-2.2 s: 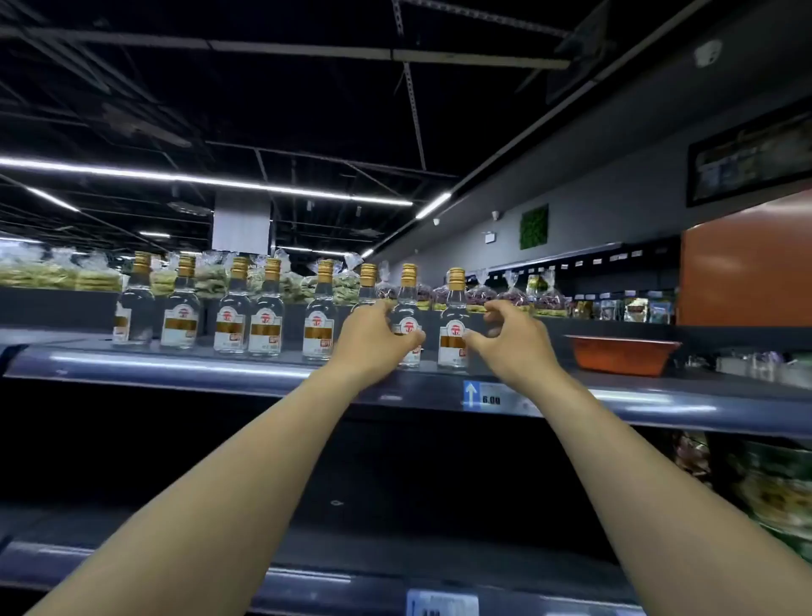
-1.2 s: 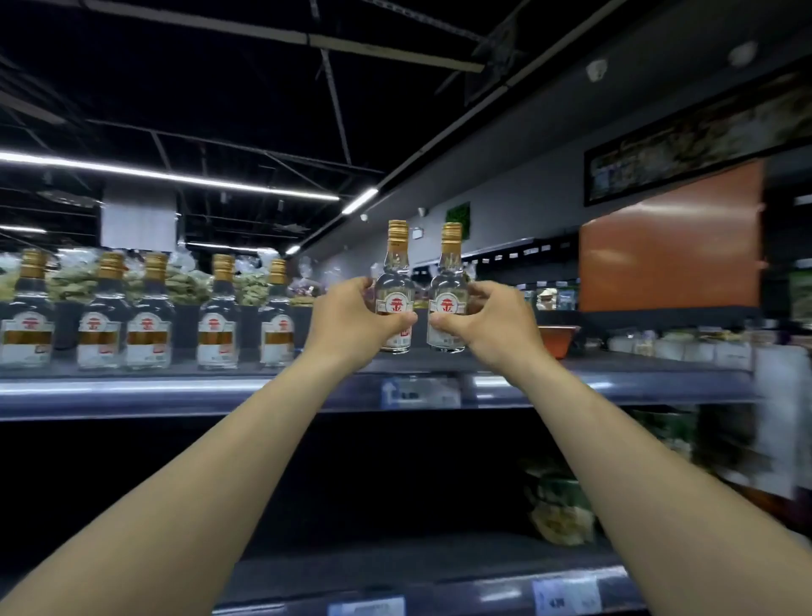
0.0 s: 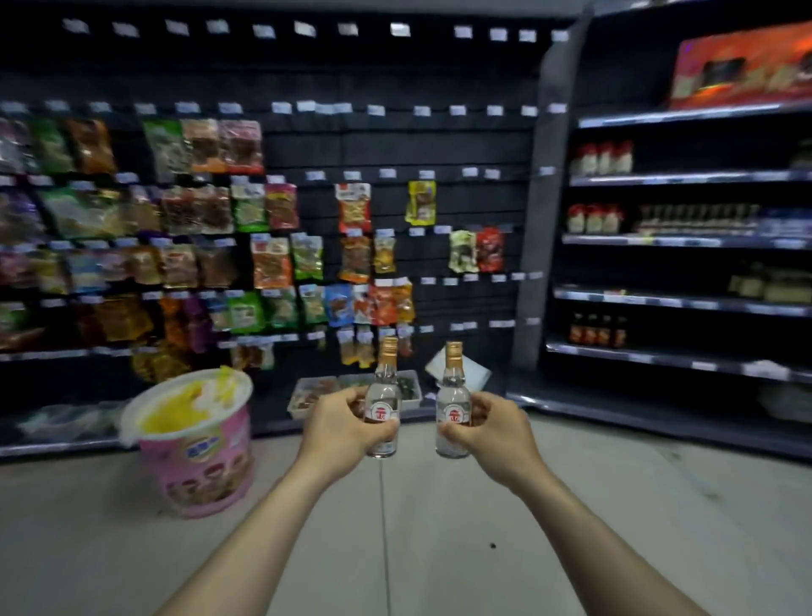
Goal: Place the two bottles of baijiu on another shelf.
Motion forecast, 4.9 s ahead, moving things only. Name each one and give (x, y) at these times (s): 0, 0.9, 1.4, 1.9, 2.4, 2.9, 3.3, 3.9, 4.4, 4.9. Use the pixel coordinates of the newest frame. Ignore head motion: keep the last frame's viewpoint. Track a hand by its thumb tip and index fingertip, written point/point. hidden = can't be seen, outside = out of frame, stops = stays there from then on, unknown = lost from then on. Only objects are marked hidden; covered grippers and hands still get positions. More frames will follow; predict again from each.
small clear gold-capped baijiu bottle: (383, 404) (598, 296) (642, 265) (666, 237) (688, 220) (695, 221) (696, 222) (707, 222) stops
small clear gold-capped baijiu bottle: (453, 405) (623, 318) (658, 286) (670, 261) (691, 236) (696, 241) stops
left hand: (400, 428)/(384, 408) (606, 307)/(596, 296) (648, 273)/(643, 266) (671, 244)/(667, 238) (695, 224)/(682, 219) (699, 226)/(694, 222) (709, 224)/(686, 220) (721, 223)/(699, 222) stops
right hand: (439, 430)/(449, 416) (623, 310)/(629, 302) (661, 276)/(665, 268) (679, 250)/(681, 244) (701, 225)/(710, 219) (701, 228)/(706, 223) (723, 231)/(731, 225) (729, 237)/(735, 236) stops

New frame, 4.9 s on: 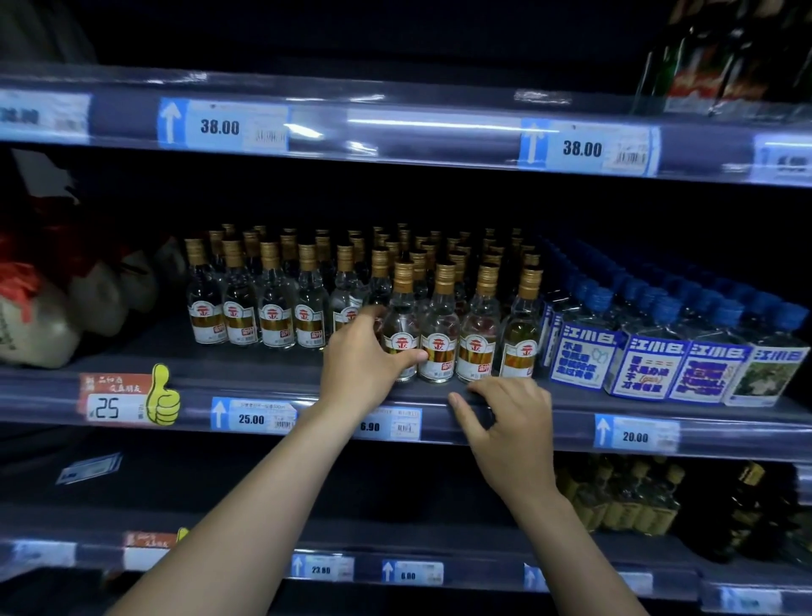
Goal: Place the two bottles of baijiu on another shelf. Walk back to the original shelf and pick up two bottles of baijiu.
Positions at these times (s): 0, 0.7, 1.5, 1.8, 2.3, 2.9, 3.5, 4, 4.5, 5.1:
left hand: (429, 348)/(385, 310) (388, 404)/(368, 373) unknown

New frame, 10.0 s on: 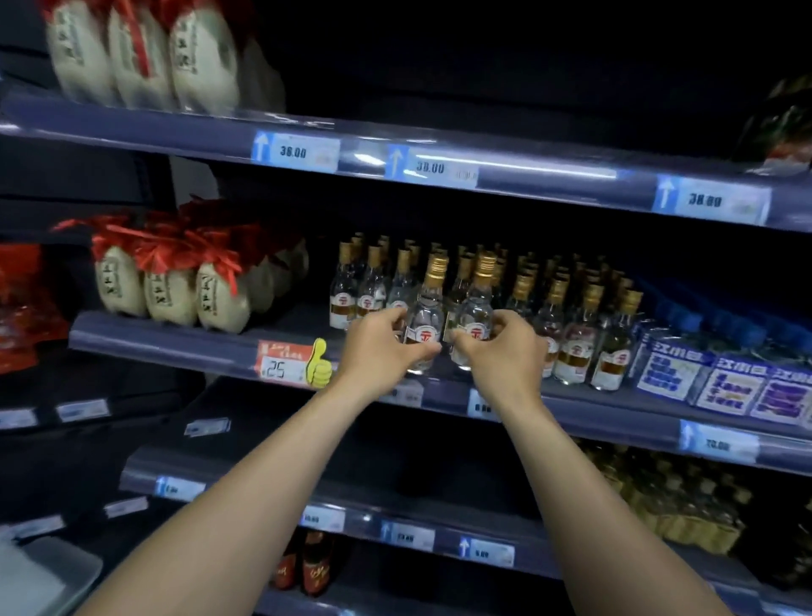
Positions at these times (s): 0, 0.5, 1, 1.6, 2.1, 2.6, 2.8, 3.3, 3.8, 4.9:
small clear gold-capped baijiu bottle: (425, 320) (431, 320) (442, 320) (449, 320) (450, 318) (448, 317) (448, 315) (453, 321) hidden hidden
left hand: (444, 346)/(413, 312) (449, 344)/(428, 324) (475, 341)/(441, 295) (464, 347)/(434, 302) (487, 343)/(430, 297) (451, 342)/(430, 322) (453, 340)/(432, 322) (417, 417)/(409, 387) outside unknown
right hand: (454, 324)/(484, 316) (450, 336)/(487, 325) (459, 349)/(485, 349) (493, 400)/(506, 381) (494, 397)/(507, 381) (494, 396)/(506, 379) (494, 396)/(508, 379) (495, 395)/(508, 379) outside unknown

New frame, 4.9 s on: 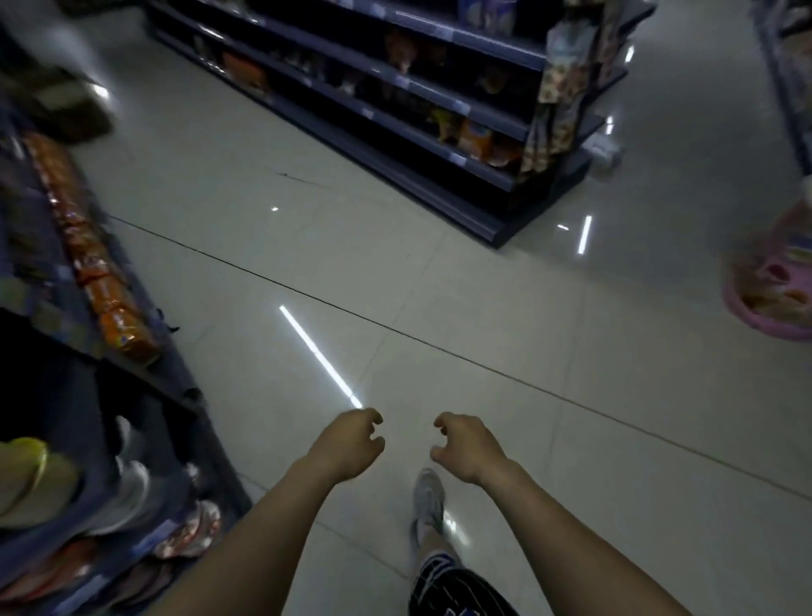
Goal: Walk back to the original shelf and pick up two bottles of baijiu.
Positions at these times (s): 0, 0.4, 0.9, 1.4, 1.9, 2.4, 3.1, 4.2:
left hand: (383, 441)/(378, 423) (332, 277)/(325, 273) (308, 151)/(305, 155) (319, 30)/(317, 31) outside outside outside outside
right hand: (430, 451)/(439, 424) (376, 270)/(380, 267) (345, 152)/(352, 155) (351, 34)/(356, 38) outside outside outside outside

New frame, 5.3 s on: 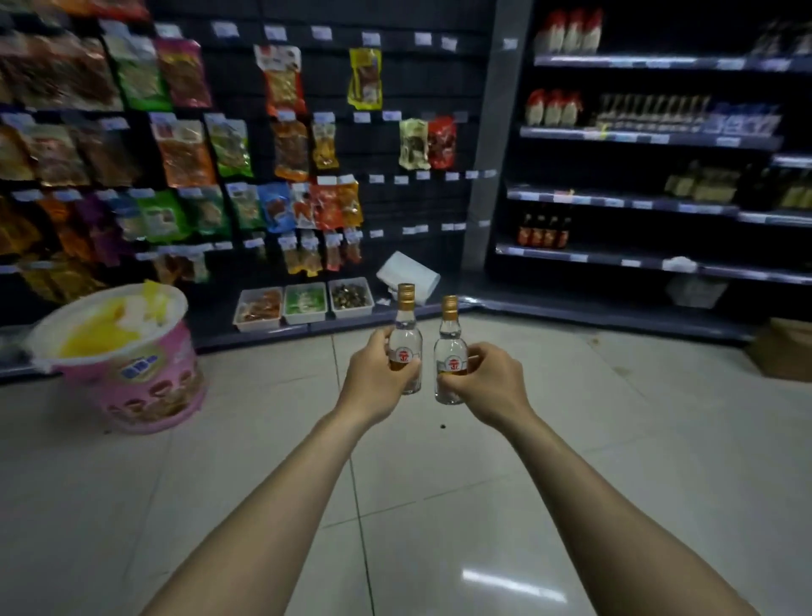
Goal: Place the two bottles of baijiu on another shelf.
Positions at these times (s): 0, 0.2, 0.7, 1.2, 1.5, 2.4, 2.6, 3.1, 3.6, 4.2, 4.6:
small clear gold-capped baijiu bottle: (405, 344) (453, 302) (547, 229) (595, 187) (607, 167) (624, 121) (621, 110) stops
small clear gold-capped baijiu bottle: (449, 356) (498, 308) (576, 228) (612, 186) (625, 169) (640, 119) (636, 110) stops
left hand: (419, 359)/(404, 335) (462, 313)/(451, 292) (555, 237)/(548, 222) (602, 193)/(597, 181) (612, 173)/(609, 161) (630, 125)/(622, 117) (627, 114)/(620, 106) (623, 119)/(616, 112) (631, 117)/(616, 110) (625, 120)/(616, 112) (625, 120)/(615, 109)
right hand: (438, 380)/(453, 363) (487, 329)/(499, 318) (567, 241)/(576, 234) (604, 197)/(610, 192) (619, 178)/(623, 173) (634, 126)/(638, 123) (630, 116)/(635, 112) (624, 121)/(634, 118) (629, 123)/(637, 123) (637, 135)/(645, 132) (636, 137)/(643, 134)

